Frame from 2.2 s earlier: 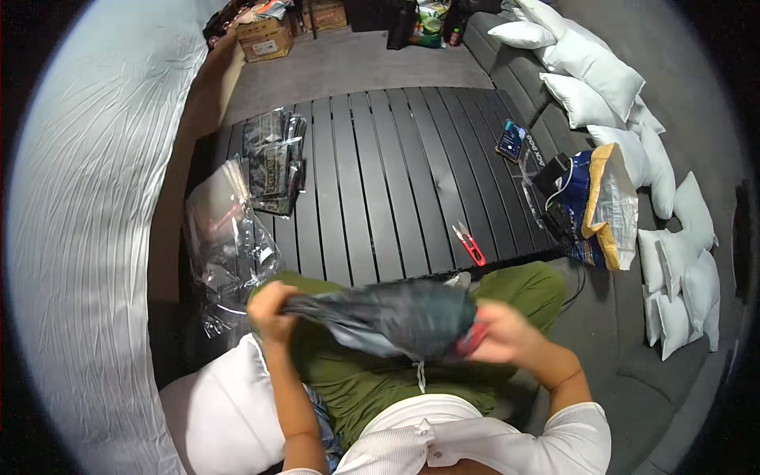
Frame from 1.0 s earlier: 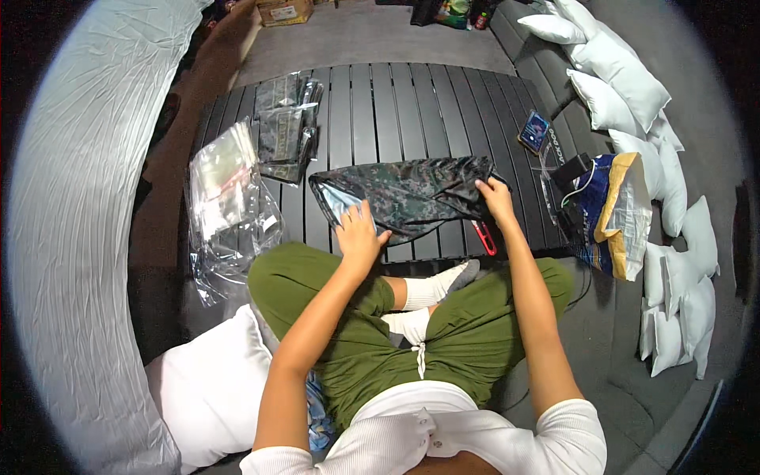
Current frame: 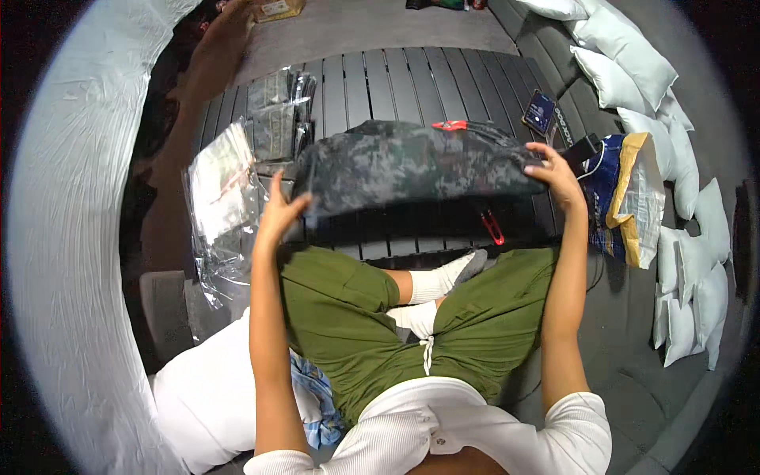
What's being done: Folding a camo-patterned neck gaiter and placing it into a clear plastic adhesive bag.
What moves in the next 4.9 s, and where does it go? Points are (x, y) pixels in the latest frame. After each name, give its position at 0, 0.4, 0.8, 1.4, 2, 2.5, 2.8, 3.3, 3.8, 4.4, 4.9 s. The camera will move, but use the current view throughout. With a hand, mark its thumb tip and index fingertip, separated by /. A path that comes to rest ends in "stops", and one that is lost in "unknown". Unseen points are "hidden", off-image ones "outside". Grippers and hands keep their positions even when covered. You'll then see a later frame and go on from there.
camo neck gaiter with red patch: (416, 164) (424, 187) (421, 181) (420, 196) (425, 197) (426, 215) (442, 239) (454, 248) (456, 283) (424, 315) (429, 336)
left hand: (309, 198)/(286, 172) (333, 186)/(316, 188) (318, 168)/(304, 156) (332, 194)/(322, 195) (368, 218)/(358, 220) (277, 233)/(280, 225) (269, 243)/(270, 233) (269, 242)/(267, 222) (327, 248)/(325, 232) (327, 381)/(327, 362) (338, 373)/(341, 369)
right hand: (532, 173)/(531, 152) (511, 183)/(517, 177) (520, 169)/(521, 159) (520, 197)/(518, 189) (518, 217)/(513, 213) (577, 197)/(583, 191) (591, 215)/(596, 207) (575, 256)/(583, 207) (578, 285)/(581, 238) (564, 347)/(560, 340) (548, 364)/(543, 355)

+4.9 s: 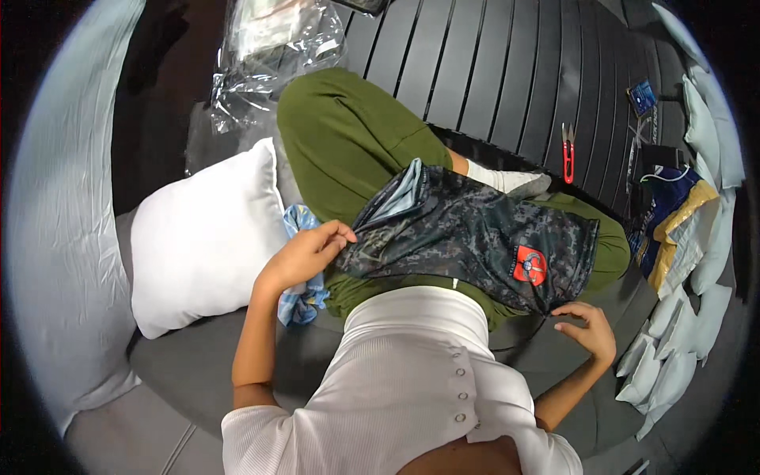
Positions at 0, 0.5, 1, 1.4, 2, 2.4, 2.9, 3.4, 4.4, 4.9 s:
camo neck gaiter with red patch: (469, 239) (570, 249) stops
left hand: (344, 246)/(348, 241) (449, 234)/(453, 221) (531, 262)/(550, 245) (533, 261)/(549, 239) (543, 254)/(555, 236) (545, 247)/(554, 233) (552, 239)/(559, 219) (551, 234)/(558, 220) (563, 219)/(565, 216) (555, 204)/(579, 188)
right hand: (560, 328)/(558, 316) (574, 270)/(606, 277) (543, 262)/(590, 284) (537, 249)/(565, 274) (539, 243)/(560, 271) (542, 239)/(575, 275) (554, 233)/(583, 274) (559, 230)/(575, 268) (570, 220)/(587, 259) (583, 210)/(603, 250)

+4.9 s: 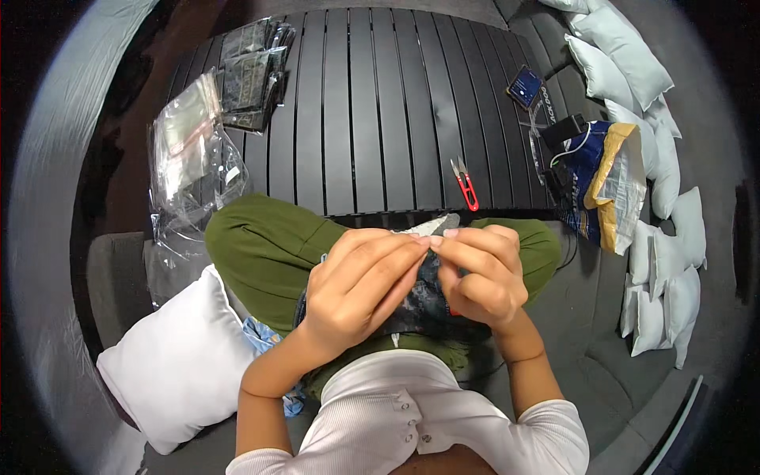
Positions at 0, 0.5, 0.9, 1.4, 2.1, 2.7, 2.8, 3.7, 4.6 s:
left hand: (410, 261)/(417, 243) (417, 264)/(424, 247) (411, 263)/(423, 241) (400, 259)/(406, 244) (398, 242)/(401, 235) (427, 281)/(439, 257) (425, 283)/(436, 259) (407, 254)/(421, 236) (444, 274)/(451, 246)
right hand: (447, 250)/(467, 278) (447, 256)/(487, 254) (440, 255)/(471, 262) (439, 248)/(468, 257) (434, 245)/(452, 244) (457, 267)/(509, 278) (456, 267)/(502, 284) (453, 243)/(474, 247) (464, 265)/(521, 260)

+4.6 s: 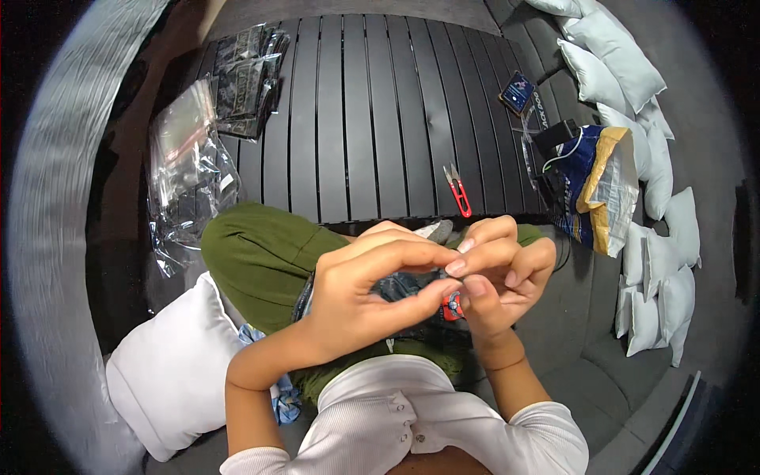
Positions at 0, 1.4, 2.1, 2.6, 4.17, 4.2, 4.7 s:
left hand: (438, 283)/(445, 255) (415, 295)/(436, 275) (415, 264)/(431, 243) (413, 246)/(416, 250) outside stops
right hand: (458, 274)/(514, 268) (453, 282)/(498, 314) (458, 255)/(483, 270) (451, 256)/(473, 261) outside outside outside

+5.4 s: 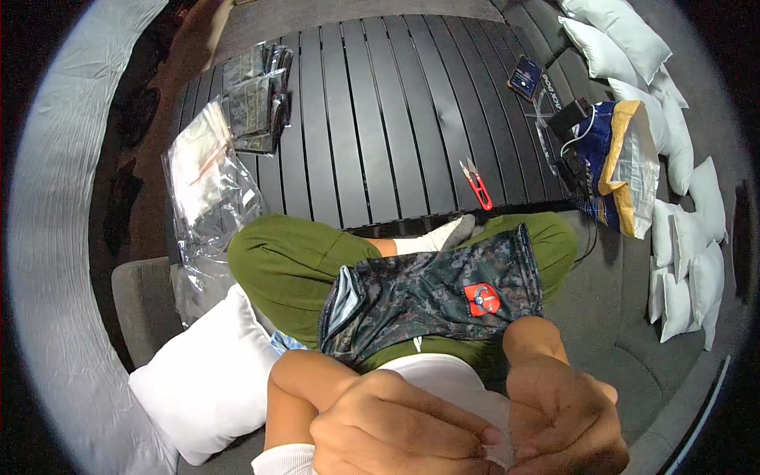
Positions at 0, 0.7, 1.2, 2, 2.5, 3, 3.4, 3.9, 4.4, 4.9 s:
left hand: outside (471, 438)/(467, 434) (447, 298)/(444, 264) (432, 291)/(440, 274) (446, 296)/(444, 273) (460, 284)/(471, 251) (467, 310)/(483, 249) (441, 341)/(474, 275) (466, 354)/(474, 299) outside
right hand: outside (576, 416)/(560, 409) (451, 276)/(501, 295) (445, 296)/(492, 312) (450, 282)/(482, 302) (434, 277)/(459, 294) (438, 293)/(450, 305) (442, 325)/(442, 332) (442, 334)/(477, 348) (498, 473)/(521, 470)

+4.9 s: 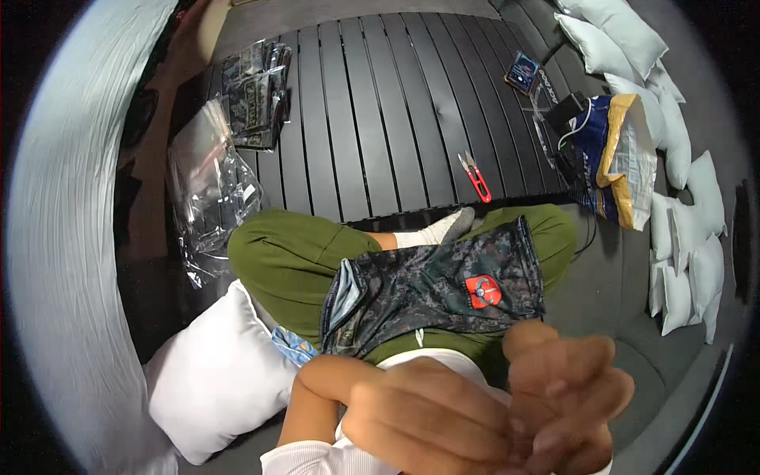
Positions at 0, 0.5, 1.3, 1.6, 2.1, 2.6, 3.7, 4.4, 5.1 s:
left hand: outside/(479, 467) outside outside outside outside outside outside outside (440, 280)/(452, 248)
right hand: (510, 456)/(532, 454) outside/(560, 474) (577, 468)/outside outside outside/(553, 468) (587, 459)/(559, 469) (519, 473)/(540, 470) outside/(565, 467) (461, 263)/(496, 297)

